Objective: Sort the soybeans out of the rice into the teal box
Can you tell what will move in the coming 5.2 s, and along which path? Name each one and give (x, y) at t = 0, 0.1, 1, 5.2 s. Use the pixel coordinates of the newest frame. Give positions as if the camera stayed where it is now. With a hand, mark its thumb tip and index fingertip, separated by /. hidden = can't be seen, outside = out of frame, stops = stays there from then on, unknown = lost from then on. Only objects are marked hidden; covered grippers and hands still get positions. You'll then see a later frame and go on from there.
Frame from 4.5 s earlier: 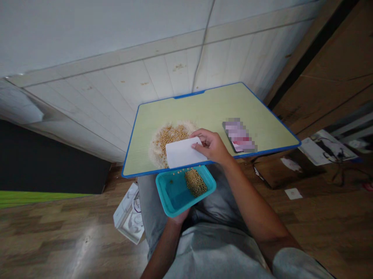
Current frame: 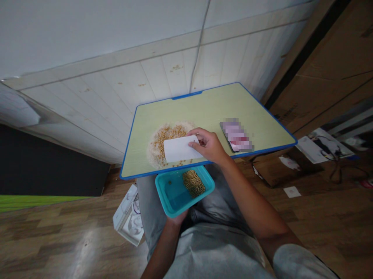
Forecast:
white card: (183, 149) (182, 150) (181, 153) (190, 138)
right hand: (188, 144)/(186, 138) (187, 145)/(186, 139) (186, 150)/(185, 143) (197, 134)/(196, 129)

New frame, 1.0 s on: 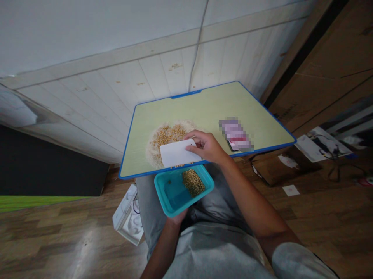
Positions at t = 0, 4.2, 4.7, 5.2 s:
white card: (180, 153) (189, 137) (188, 138) (188, 140)
right hand: (185, 149)/(184, 142) (196, 133)/(195, 128) (195, 135)/(194, 129) (194, 136)/(192, 130)

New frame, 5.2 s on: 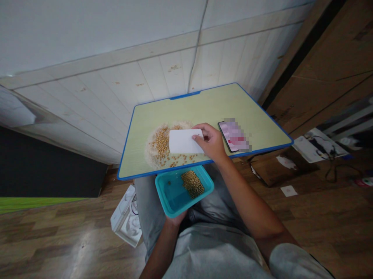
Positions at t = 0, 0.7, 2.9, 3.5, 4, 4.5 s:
white card: (186, 141) (184, 147) (184, 150) (184, 152) (181, 152) (179, 151)
right hand: (193, 137)/(191, 131) (189, 141)/(187, 135) (189, 144)/(189, 139) (189, 147)/(189, 141) (186, 147)/(186, 141) (184, 148)/(184, 141)

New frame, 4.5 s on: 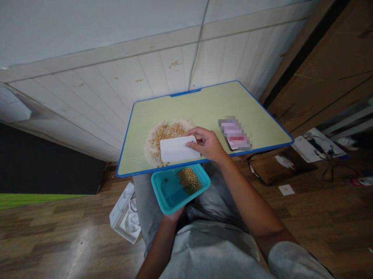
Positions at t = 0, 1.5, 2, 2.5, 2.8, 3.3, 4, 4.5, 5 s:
white card: (180, 149) (171, 153) (174, 150) (181, 149) (179, 148) (182, 130) (186, 129) (176, 141) (179, 137)
right hand: (185, 146)/(184, 138) (177, 149)/(175, 143) (181, 146)/(182, 139) (187, 144)/(187, 137) (184, 143)/(183, 137) (191, 128)/(192, 122) (195, 128)/(194, 121) (186, 139)/(182, 129) (188, 136)/(184, 126)

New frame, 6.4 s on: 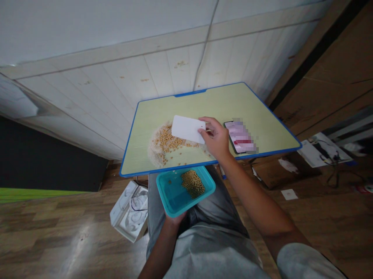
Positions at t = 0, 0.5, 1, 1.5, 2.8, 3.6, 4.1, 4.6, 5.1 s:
white card: (189, 129) (186, 134) (184, 138) (187, 139) (187, 147) (185, 152) (182, 142) (185, 138) (185, 140)
right hand: (199, 131)/(196, 121) (196, 133)/(193, 124) (195, 136)/(191, 128) (197, 135)/(194, 127) (196, 141)/(193, 135) (194, 146)/(192, 139) (191, 140)/(189, 132) (194, 136)/(192, 129) (194, 137)/(191, 130)

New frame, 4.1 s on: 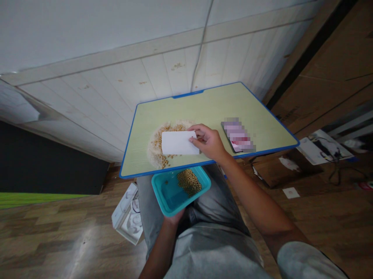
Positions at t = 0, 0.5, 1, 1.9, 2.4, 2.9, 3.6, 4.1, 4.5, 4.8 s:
white card: (180, 143) (182, 139) (183, 140) (181, 148) stops
right hand: (189, 140)/(187, 132) (191, 137)/(190, 129) (191, 137)/(189, 130) (189, 143)/(186, 136) (188, 144)/(185, 138) (188, 145)/(184, 139) (187, 146)/(184, 141) (188, 146)/(184, 141) (188, 147)/(184, 142) (188, 144)/(185, 138)

